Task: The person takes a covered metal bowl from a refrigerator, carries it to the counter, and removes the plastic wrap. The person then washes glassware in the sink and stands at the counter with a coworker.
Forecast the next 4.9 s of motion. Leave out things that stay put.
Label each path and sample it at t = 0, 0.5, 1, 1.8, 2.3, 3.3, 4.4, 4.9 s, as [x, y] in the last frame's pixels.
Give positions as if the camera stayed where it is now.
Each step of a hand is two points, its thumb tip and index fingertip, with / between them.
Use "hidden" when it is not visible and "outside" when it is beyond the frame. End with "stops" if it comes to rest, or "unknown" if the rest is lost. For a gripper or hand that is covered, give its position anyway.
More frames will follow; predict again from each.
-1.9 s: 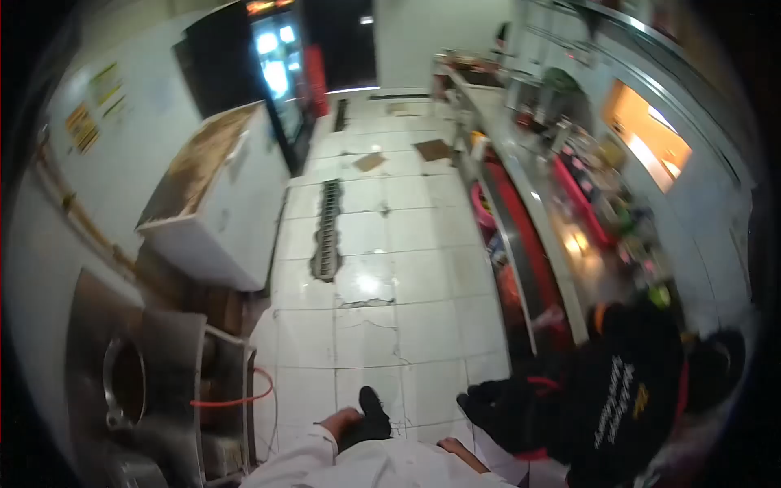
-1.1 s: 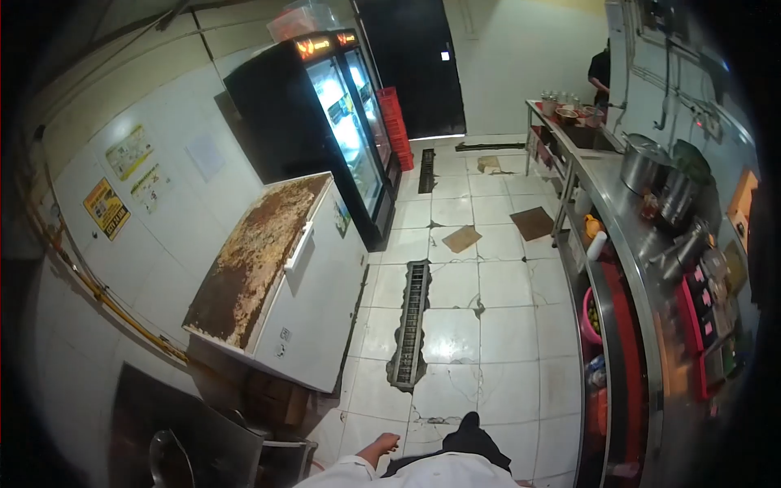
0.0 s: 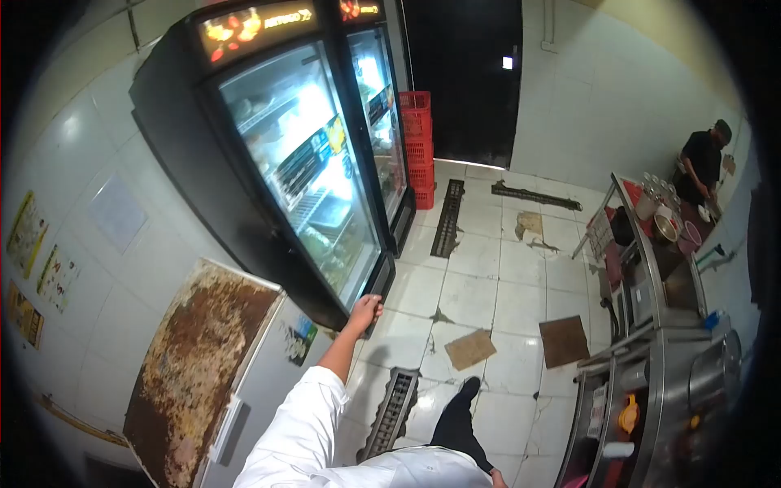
metal bowl of orange liquid: hidden hidden [347, 59] [347, 59] [347, 59] [344, 54] [385, 59] [426, 113]
glass refrigerator door: [381, 128] [381, 128] [372, 103] [428, 74] [421, 60] [421, 60] [421, 60] [430, 88]
clear plastic wrap: hidden hidden hidden [345, 51] [345, 51] [342, 49] [383, 55] [427, 108]
left hand: [378, 298]/[381, 301] [396, 161]/[389, 159] [379, 124]/[361, 130] [404, 90]/[397, 88] [360, 57]/[346, 56] [361, 51]/[343, 51] [387, 51]/[380, 63] [437, 108]/[421, 120]
right hand: [486, 473]/[483, 474] [541, 323]/[538, 330] [516, 257]/[513, 264] [472, 131]/[469, 135] [438, 124]/[432, 128] [351, 47]/[349, 56] [396, 52]/[393, 56] [465, 147]/[464, 152]

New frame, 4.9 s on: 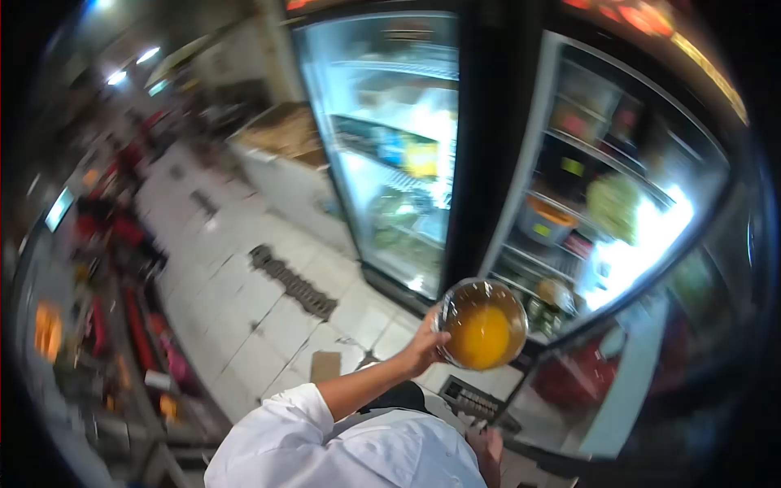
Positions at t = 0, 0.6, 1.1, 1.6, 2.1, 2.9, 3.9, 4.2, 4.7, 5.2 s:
metal bowl of orange liquid: [481, 325] [288, 316] [188, 301] [147, 276] [123, 275] [98, 285] [92, 285] [92, 285] [93, 290] [94, 299]
glass refrigerator door: [628, 372] [456, 252] hidden hidden hidden hidden hidden hidden hidden hidden
clear plastic wrap: [482, 322] [283, 314] [185, 300] [144, 275] [122, 274] [97, 285] [95, 287] [93, 284] [89, 289] [96, 307]
left hand: [450, 334]/[452, 305] [262, 338]/[275, 324] [179, 321]/[189, 315] [141, 287]/[147, 286] [121, 283]/[125, 289] [95, 292]/[99, 297] [97, 277]/[89, 279] [97, 277]/[88, 281] [94, 289]/[91, 291] [94, 312]/[96, 315]
right hand: [486, 431]/[485, 428] [389, 351]/[395, 357] [295, 316]/[303, 321] [241, 257]/[247, 260] [119, 258]/[122, 270] [95, 277]/[98, 280] [96, 281]/[100, 281] [91, 282]/[94, 281] [86, 283]/[89, 284] [96, 290]/[98, 290]

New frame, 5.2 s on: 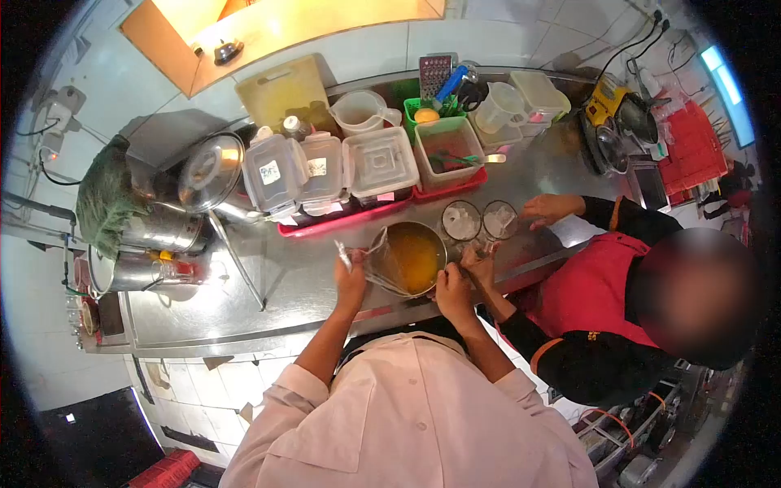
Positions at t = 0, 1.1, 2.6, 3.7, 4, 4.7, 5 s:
metal bowl of orange liquid: [409, 259] [335, 293] [249, 310] [229, 315] [237, 313] [236, 314] [230, 315]
clear plastic wrap: [376, 261] [315, 302] [241, 318] [221, 320] stops
small steel ladle: [469, 160] [467, 158] [326, 292] [236, 326] [236, 339] [234, 319] [241, 331]
left hand: [358, 252]/[356, 251] [312, 292]/[306, 277] [228, 310]/[229, 297] [213, 319]/[215, 308] stops
right hand: [441, 271]/[444, 275] [476, 166]/[485, 165] [332, 352]/[336, 352] [232, 343]/[234, 341] [231, 355]/[233, 355] [236, 344]/[233, 345] [244, 366]/[242, 366]

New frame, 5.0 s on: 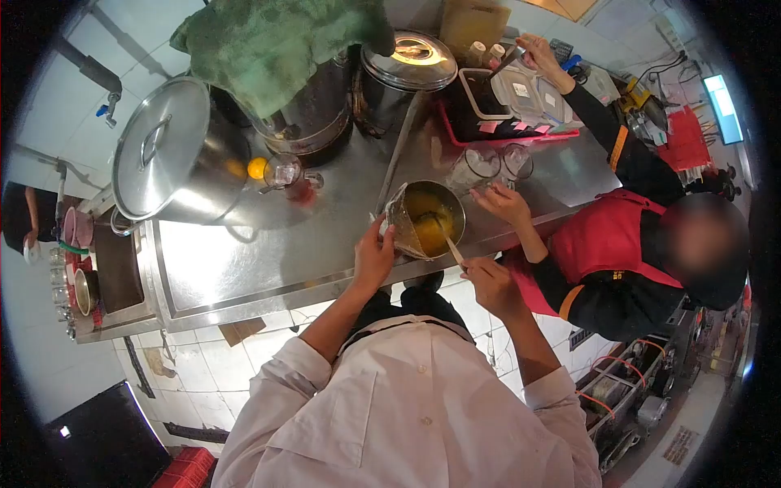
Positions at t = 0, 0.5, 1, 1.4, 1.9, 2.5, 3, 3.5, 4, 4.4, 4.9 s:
small steel ladle: [445, 237] [457, 231] [459, 240] [457, 243] [465, 229] [475, 224] [515, 183] [508, 163] [497, 192] [462, 219] [461, 227]
right hand: [466, 275]/[471, 272] [479, 263]/[486, 260] [486, 240]/[489, 249] [491, 239]/[492, 251] [514, 230]/[512, 240] [530, 225]/[528, 225] [587, 182]/[585, 202] [550, 199]/[549, 203] [513, 255]/[524, 255] [483, 243]/[488, 242] [501, 221]/[501, 226]

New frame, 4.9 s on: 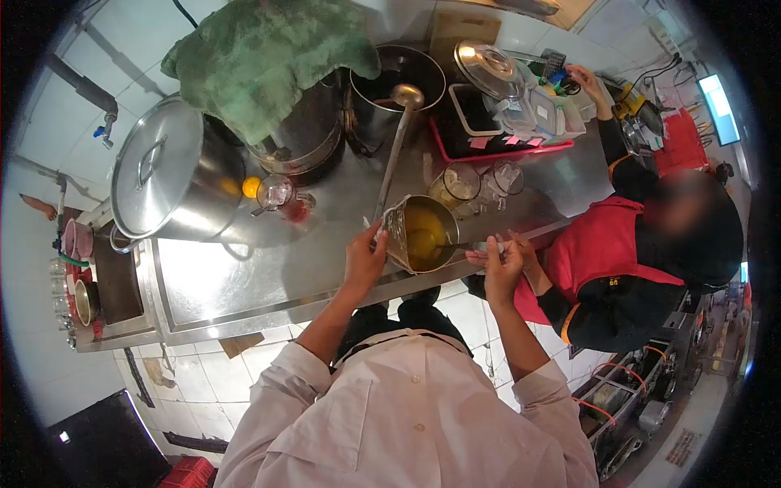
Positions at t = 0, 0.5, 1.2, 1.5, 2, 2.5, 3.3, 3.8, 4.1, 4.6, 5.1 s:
metal bowl of orange liquid: [422, 233] [421, 233] [421, 233] [421, 233] [422, 233] [420, 234] [420, 234] [420, 234] [420, 233] [415, 233] [367, 247]
clear plastic wrap: [395, 234] [396, 233] [394, 234] [394, 234] [394, 235] [393, 236] [393, 234] [393, 234] [393, 234] [388, 233] [336, 248]
small steel ladle: [451, 246] [475, 231] [494, 185] [488, 202] [442, 258] [448, 251] [474, 225] [496, 188] [490, 199] [455, 239] [401, 253]
left hand: [385, 234]/[381, 222] [386, 233]/[381, 220] [386, 233]/[381, 223] [385, 233]/[377, 222] [385, 239]/[381, 226] [386, 244]/[382, 232] [386, 239]/[381, 225] [386, 239]/[380, 225] [385, 238]/[380, 224] [381, 238]/[377, 221] [327, 257]/[322, 243]
right hand: [491, 239]/[492, 244] [543, 224]/[539, 232] [541, 216]/[541, 224] [508, 254]/[514, 252] [475, 306]/[476, 307] [465, 273]/[470, 275] [540, 220]/[536, 225] [548, 196]/[550, 211] [509, 245]/[511, 247] [482, 304]/[491, 303] [444, 287]/[444, 282]

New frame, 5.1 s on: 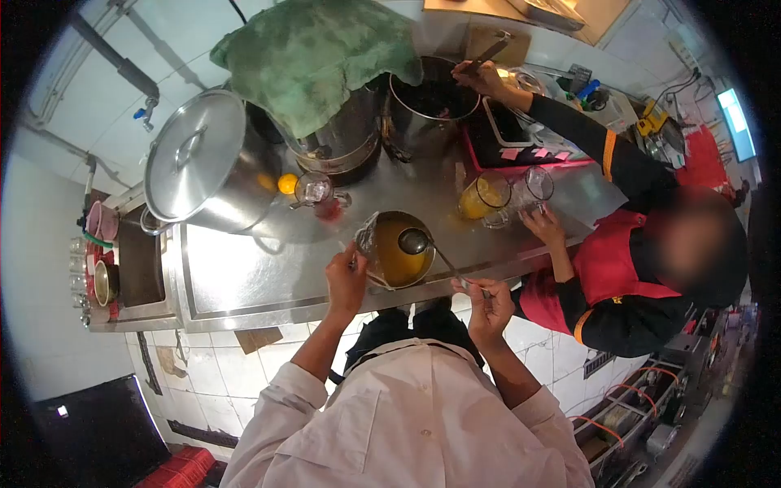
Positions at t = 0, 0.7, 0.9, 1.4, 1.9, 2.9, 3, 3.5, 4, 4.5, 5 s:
metal bowl of orange liquid: [398, 249] [373, 251] [373, 252] [376, 253] [367, 254] stops
clear plastic wrap: [369, 248] [345, 254] [345, 257] [346, 256] [339, 248] [339, 255] stops
small steel ladle: [434, 253] [425, 271] [443, 262] [469, 284] [501, 266] [612, 185] [631, 191] hidden hidden hidden hidden
left hand: [360, 255]/[356, 241] [340, 265]/[322, 262] [334, 260]/[328, 257] [337, 253]/[332, 248] [333, 256]/[323, 247] [290, 275]/[271, 262] [288, 286]/[270, 275] [298, 296]/[280, 285] [284, 276]/[273, 269] [303, 260]/[300, 252] [276, 318]/[268, 316]
right hand: [474, 288]/[474, 283] [456, 317]/[463, 318] [476, 315]/[482, 314] [498, 326]/[496, 324] [507, 322]/[503, 326] [584, 194]/[584, 194] [538, 183]/[543, 175] [558, 213]/[554, 213] [497, 271]/[487, 284] [563, 47]/[568, 66] [553, 89]/[563, 83]

